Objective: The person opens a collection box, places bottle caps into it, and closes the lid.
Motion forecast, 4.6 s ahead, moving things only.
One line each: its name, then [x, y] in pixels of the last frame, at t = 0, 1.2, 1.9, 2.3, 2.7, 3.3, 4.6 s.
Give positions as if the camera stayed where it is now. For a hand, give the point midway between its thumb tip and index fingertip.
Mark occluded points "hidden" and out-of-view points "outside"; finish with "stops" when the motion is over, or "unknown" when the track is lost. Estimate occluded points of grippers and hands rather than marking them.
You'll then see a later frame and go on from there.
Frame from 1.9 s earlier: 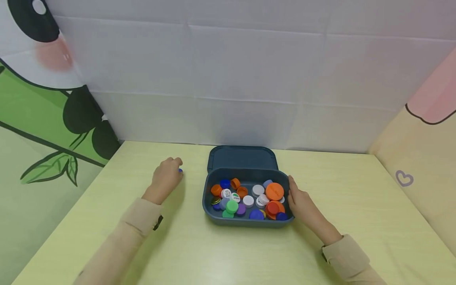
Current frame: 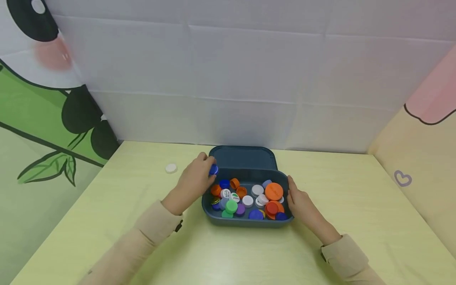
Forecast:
blue bottle cap: [214, 169] [241, 200] stops
white bottle cap: [171, 168] [171, 168] [171, 168] [172, 167] [173, 167] [175, 168] [228, 187]
left hand: [210, 171] [239, 200] [206, 171] [174, 168] [167, 166] [168, 168] [223, 188]

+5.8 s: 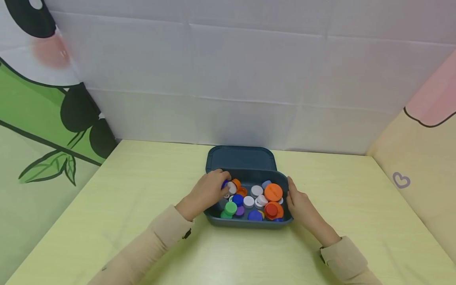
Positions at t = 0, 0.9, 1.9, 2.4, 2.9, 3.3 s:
dark blue box lid: [241, 160] [241, 160] [241, 160] [242, 157] [243, 151] [244, 145]
left hand: [223, 183] [199, 161] [199, 166] [200, 160] [203, 155] [205, 151]
right hand: [281, 185] [281, 185] [280, 185] [281, 181] [282, 174] [283, 169]

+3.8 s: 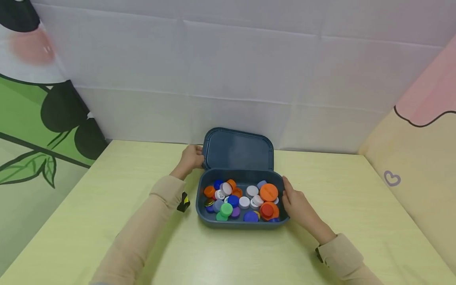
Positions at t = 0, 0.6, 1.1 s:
dark blue box lid: [238, 150] [241, 138] [243, 136]
left hand: [196, 155] [197, 144] [197, 141]
right hand: [276, 184] [277, 177] [282, 153]

